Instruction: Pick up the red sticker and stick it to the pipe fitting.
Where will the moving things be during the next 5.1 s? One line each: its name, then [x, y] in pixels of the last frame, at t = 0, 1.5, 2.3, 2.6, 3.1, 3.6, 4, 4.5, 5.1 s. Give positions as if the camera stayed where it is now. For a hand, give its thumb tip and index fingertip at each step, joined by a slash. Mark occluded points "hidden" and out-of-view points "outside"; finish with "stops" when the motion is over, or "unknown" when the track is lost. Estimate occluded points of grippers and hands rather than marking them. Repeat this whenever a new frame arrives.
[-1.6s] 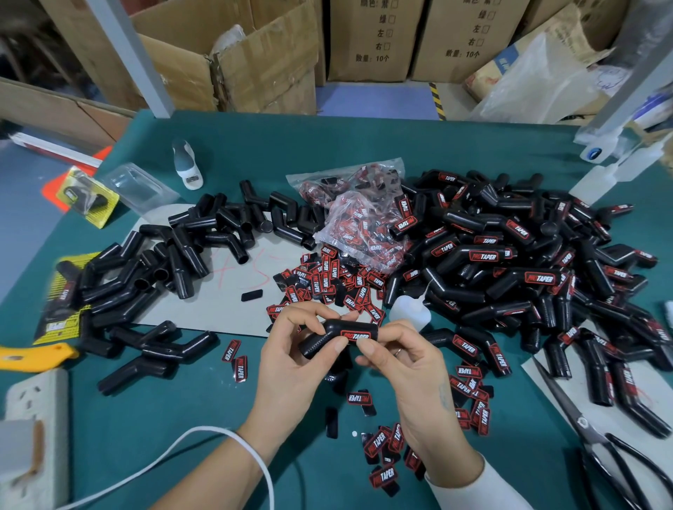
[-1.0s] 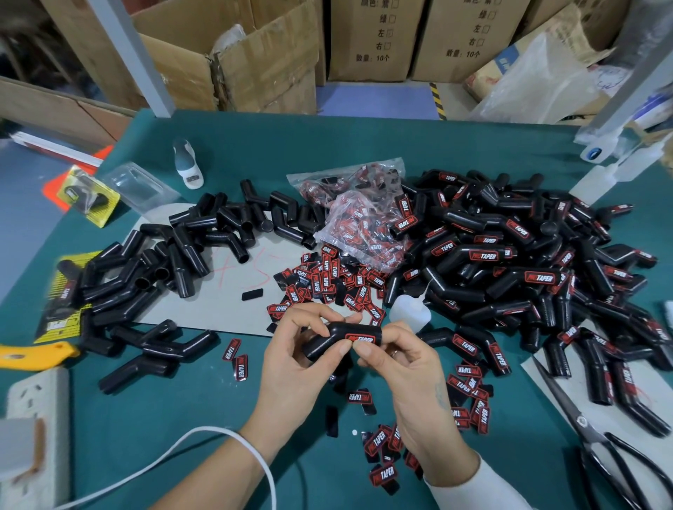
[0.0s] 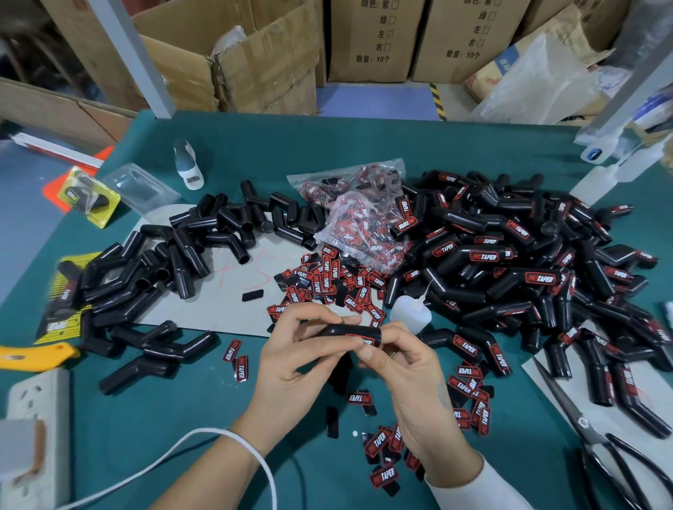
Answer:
right hand: [354, 351]/[355, 348] [367, 339]/[360, 350] [369, 337]/[364, 355] [368, 338]/[365, 357] [365, 338]/[351, 353] [372, 335]/[368, 373] [371, 335]/[367, 374] [372, 334]/[368, 373] [356, 345]/[346, 347]

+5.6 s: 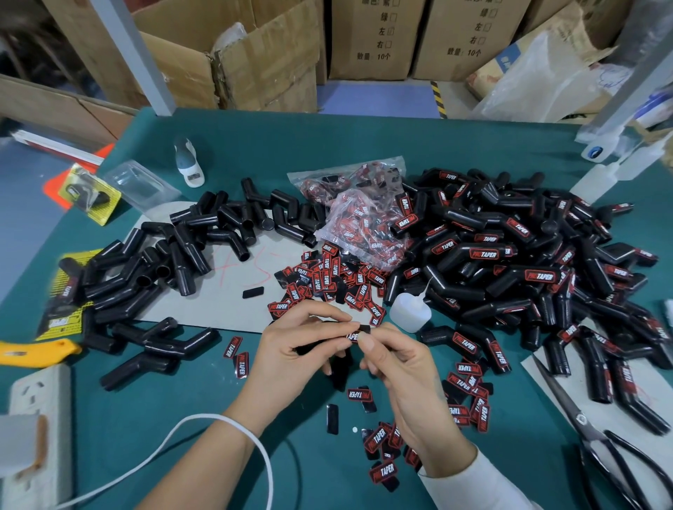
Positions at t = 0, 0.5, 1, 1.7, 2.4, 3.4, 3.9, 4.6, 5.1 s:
left hand: [344, 336]/[354, 323] [344, 336]/[354, 322] [342, 333]/[351, 322] [340, 341]/[352, 331] [345, 339]/[352, 322] [352, 341]/[350, 301] [351, 339]/[347, 298] [341, 333]/[349, 324] [340, 333]/[351, 323]
right hand: [362, 337]/[350, 341] [363, 339]/[350, 343] [360, 337]/[347, 340] [349, 343]/[354, 378] [355, 339]/[354, 376] [358, 342]/[344, 332] [368, 338]/[346, 347] [356, 336]/[340, 354] [360, 338]/[369, 372]

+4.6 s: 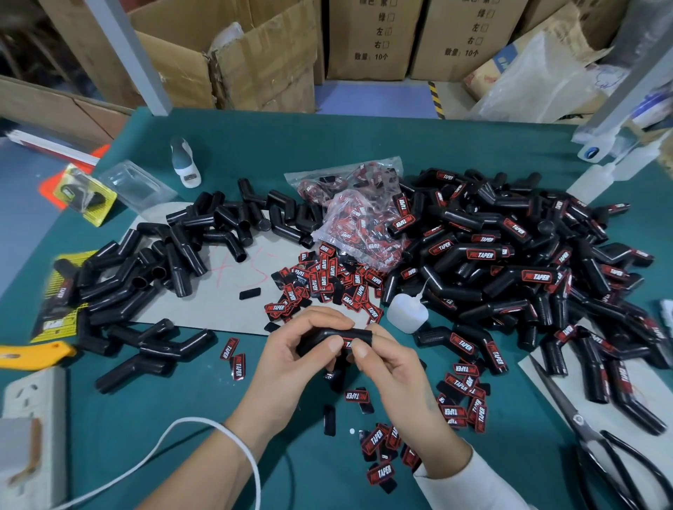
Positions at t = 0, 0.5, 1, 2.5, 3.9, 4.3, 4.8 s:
left hand: [339, 335]/[346, 325] [337, 334]/[348, 325] [336, 337]/[346, 328] [343, 337]/[355, 329] [351, 347]/[344, 305] [351, 346]/[342, 305] [345, 343]/[328, 313]
right hand: [353, 338]/[337, 356] [357, 339]/[366, 373] [355, 340]/[369, 376] [361, 334]/[354, 371] [355, 341]/[343, 336] [365, 334]/[350, 350] [385, 320]/[365, 384]

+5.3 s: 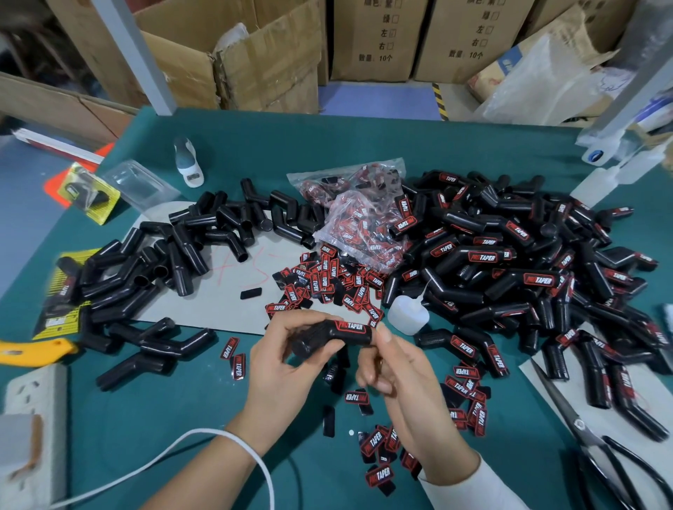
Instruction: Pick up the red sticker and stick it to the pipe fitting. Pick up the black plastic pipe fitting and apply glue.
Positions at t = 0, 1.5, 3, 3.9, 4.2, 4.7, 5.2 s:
plain black angled pipe fitting: hidden hidden [327, 300] [311, 308] [310, 308] [314, 309] [316, 310]
white plastic glue bottle: [408, 314] [408, 314] [407, 315] [438, 310] [426, 316] stops
left hand: [338, 337]/[319, 313] [232, 284]/[239, 251] [305, 298]/[323, 284] [308, 319]/[323, 289] [300, 314]/[317, 295] [303, 313]/[313, 300] [306, 314]/[315, 301]
right hand: [380, 328]/[354, 367] [362, 353]/[332, 337] [389, 325]/[411, 293] [423, 319]/[436, 300] [421, 309]/[419, 304] stops

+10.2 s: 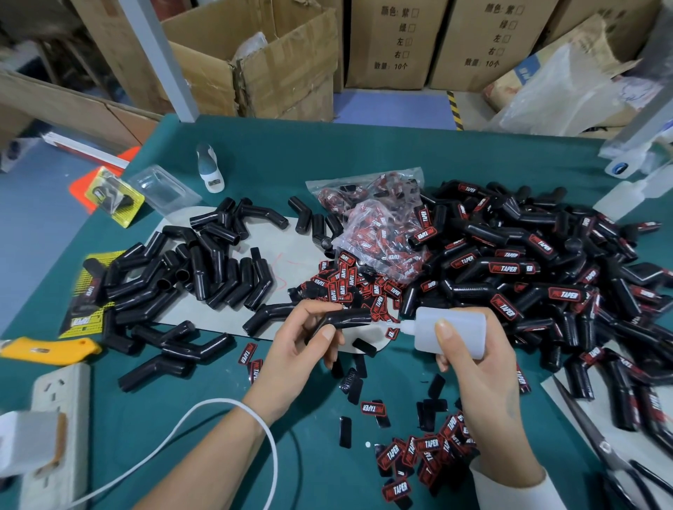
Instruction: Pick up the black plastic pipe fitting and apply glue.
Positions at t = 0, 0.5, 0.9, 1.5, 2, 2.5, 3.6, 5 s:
right hand: [442, 324]/[440, 322] [444, 323]/[442, 319] [442, 326]/[441, 321] [439, 326]/[438, 322] [441, 327]/[441, 321] [443, 326]/[442, 321] [446, 327]/[446, 320] [452, 324]/[454, 317]

